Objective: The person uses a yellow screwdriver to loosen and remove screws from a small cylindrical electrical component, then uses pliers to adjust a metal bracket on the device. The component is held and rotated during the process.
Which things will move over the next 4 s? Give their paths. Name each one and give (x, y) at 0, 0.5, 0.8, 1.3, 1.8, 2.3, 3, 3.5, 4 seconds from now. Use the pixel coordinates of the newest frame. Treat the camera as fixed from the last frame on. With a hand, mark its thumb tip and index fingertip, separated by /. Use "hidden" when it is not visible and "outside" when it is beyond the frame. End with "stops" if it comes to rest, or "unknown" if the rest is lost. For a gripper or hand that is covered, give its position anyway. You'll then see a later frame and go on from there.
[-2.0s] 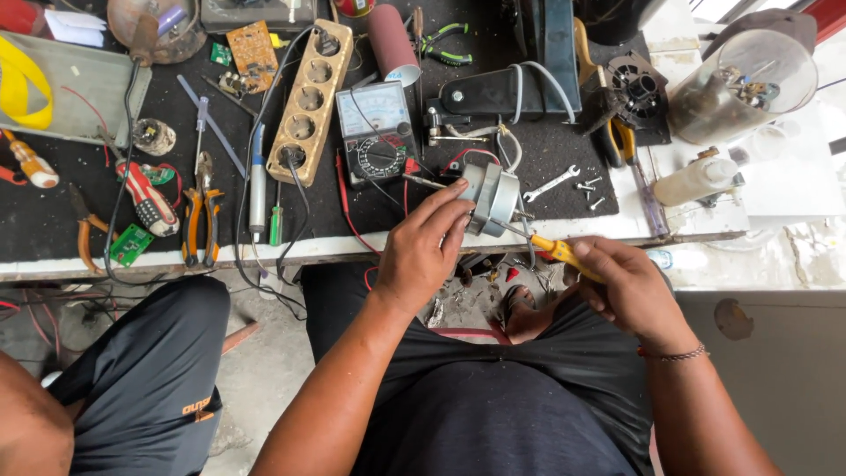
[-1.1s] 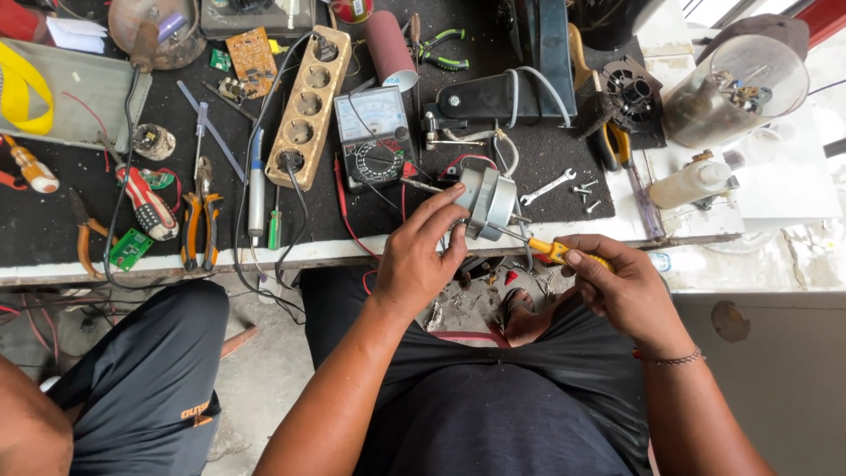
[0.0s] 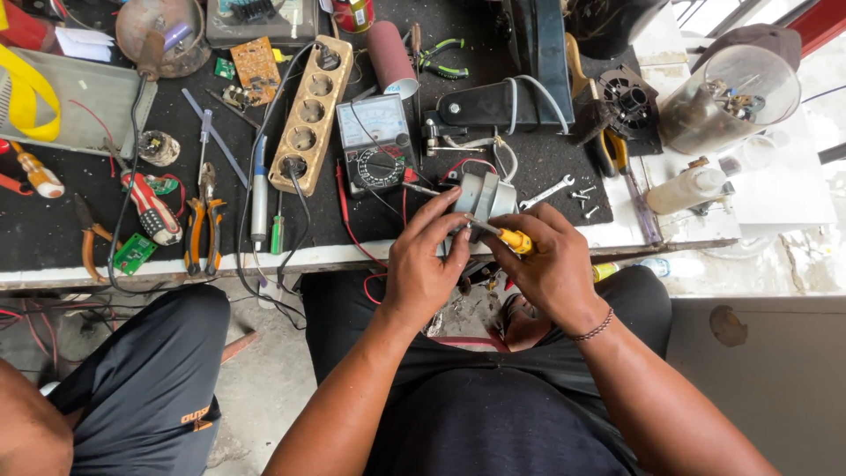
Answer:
yellow-handled screwdriver: (513, 239) (527, 243) (571, 250) (567, 265) (552, 278) (571, 269) (576, 265) stops
small metal screw: hidden hidden (520, 239) (520, 254) (517, 258) (522, 260) (523, 271) (529, 271) (531, 272)
left hand: (466, 230)/(470, 218) (466, 230)/(472, 215) (480, 233)/(485, 219) (507, 260)/(512, 244) (503, 261)/(512, 249) (510, 262)/(520, 253) (518, 277)/(525, 258) (536, 289)/(523, 222) (522, 278)/(522, 259)
right hand: (490, 239)/(494, 221) (503, 239)/(508, 221) (531, 245)/(536, 234) (527, 260)/(536, 251) (524, 274)/(534, 259) (533, 261)/(533, 271) (530, 269)/(520, 278) (539, 273)/(531, 279) (536, 274)/(530, 283)

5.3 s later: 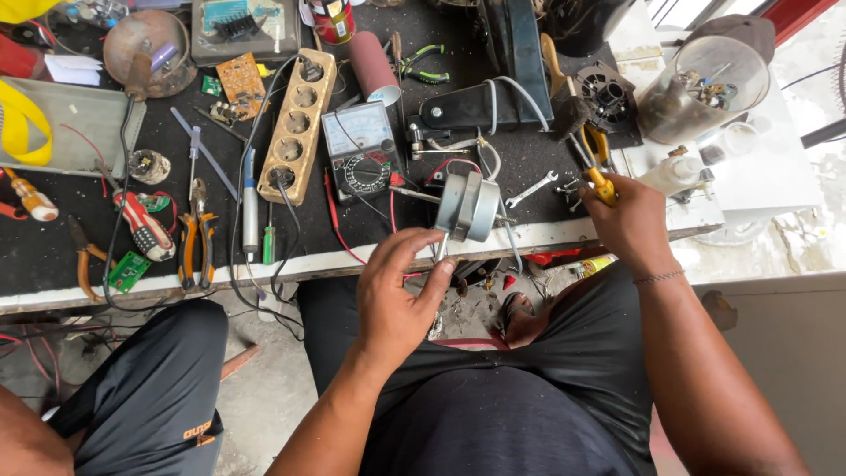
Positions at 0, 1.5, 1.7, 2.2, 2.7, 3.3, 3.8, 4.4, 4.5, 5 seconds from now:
silver cylindrical electric motor: (468, 206) (476, 210) (475, 214) (477, 223) (467, 239) (453, 244) (452, 234) stops
yellow-handled screwdriver: (599, 184) (587, 271) (591, 274) (595, 257) (580, 236) (526, 190) (520, 189) (515, 197) stops
left hand: (446, 261)/(441, 230) (459, 247)/(473, 175) (472, 251)/(465, 182) (492, 262)/(460, 188) (475, 281)/(445, 208) (459, 285)/(440, 211) (450, 273)/(440, 198) (441, 270)/(440, 199) stops
right hand: (582, 195)/(588, 180) (560, 280)/(561, 273) (562, 282)/(564, 274) (575, 269)/(587, 252) (574, 255)/(580, 232) (523, 202)/(532, 178) (516, 201)/(524, 178) (589, 203)/(604, 194) (622, 217)/(641, 206) (638, 225)/(653, 223)

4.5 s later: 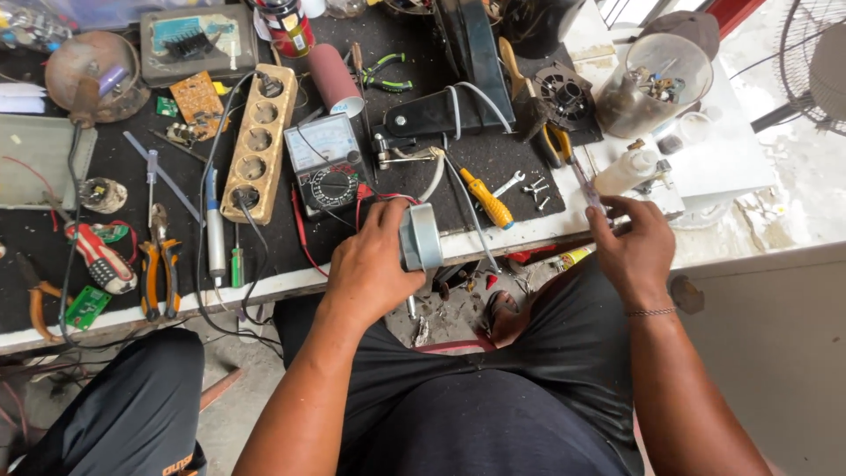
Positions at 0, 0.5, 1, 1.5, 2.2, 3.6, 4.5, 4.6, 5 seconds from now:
translucent purple-handled screwdriver: (588, 193) (595, 199) (638, 193) (395, 226) (238, 242) (263, 239) (358, 217) (430, 188) (555, 243)
right hand: (590, 211)/(607, 200) (606, 218)/(620, 215) (681, 205)/(696, 200) (497, 190)/(501, 165) (371, 209)/(356, 172) (389, 204)/(376, 169) (464, 181)/(452, 145) (524, 151)/(522, 112) (594, 201)/(592, 178)

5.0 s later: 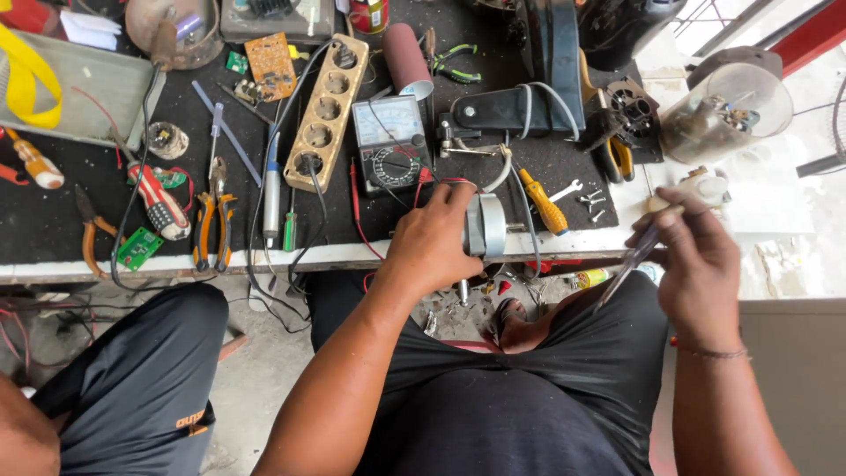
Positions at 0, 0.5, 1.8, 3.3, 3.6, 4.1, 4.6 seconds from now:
silver cylindrical electric motor: (484, 226) (493, 223) (469, 215) stops
translucent purple-handled screwdriver: (637, 251) (693, 278) (583, 239) (585, 232) (582, 241) (581, 221) (568, 189)
left hand: (474, 266)/(471, 198) (503, 269)/(471, 189) (447, 226)/(479, 213) (458, 227)/(486, 219) stops
right hand: (663, 218)/(660, 195) (702, 237)/(689, 217) (622, 246)/(636, 239) (614, 238)/(622, 224) (609, 250)/(620, 240) (608, 221)/(609, 205) (596, 179)/(593, 152)

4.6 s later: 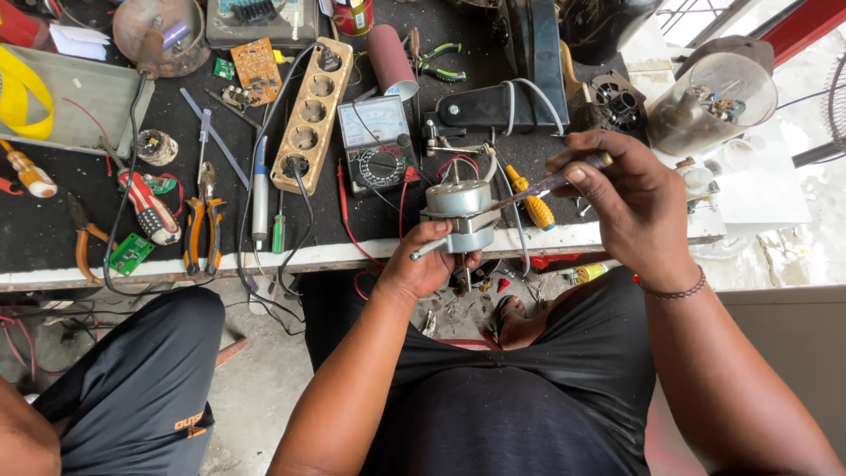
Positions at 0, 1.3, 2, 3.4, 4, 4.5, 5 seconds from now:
translucent purple-handled screwdriver: (549, 184) (570, 225) (555, 199) (606, 199) (570, 217) (549, 185) (630, 141)
right hand: (575, 173)/(572, 146) (596, 237)/(608, 224) (576, 192)/(574, 171) (643, 196)/(650, 186) (604, 215)/(610, 207) (560, 168)/(558, 144) (663, 124)/(666, 106)

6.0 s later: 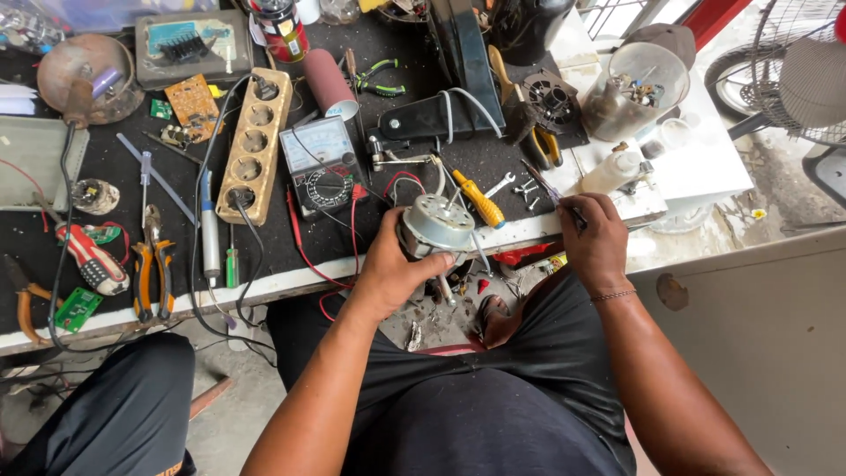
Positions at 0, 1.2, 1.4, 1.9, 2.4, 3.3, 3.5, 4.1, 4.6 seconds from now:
silver cylindrical electric motor: (436, 226) (423, 252) stops
left hand: (455, 261)/(414, 212) (426, 290)/(401, 222) stops
right hand: (561, 206)/(564, 201) (414, 271)/(444, 220) (406, 269)/(440, 221) (408, 265)/(444, 223) (412, 269)/(444, 225) (412, 273)/(444, 220) (410, 273)/(442, 220) (417, 279)/(442, 228) (419, 275)/(442, 230)

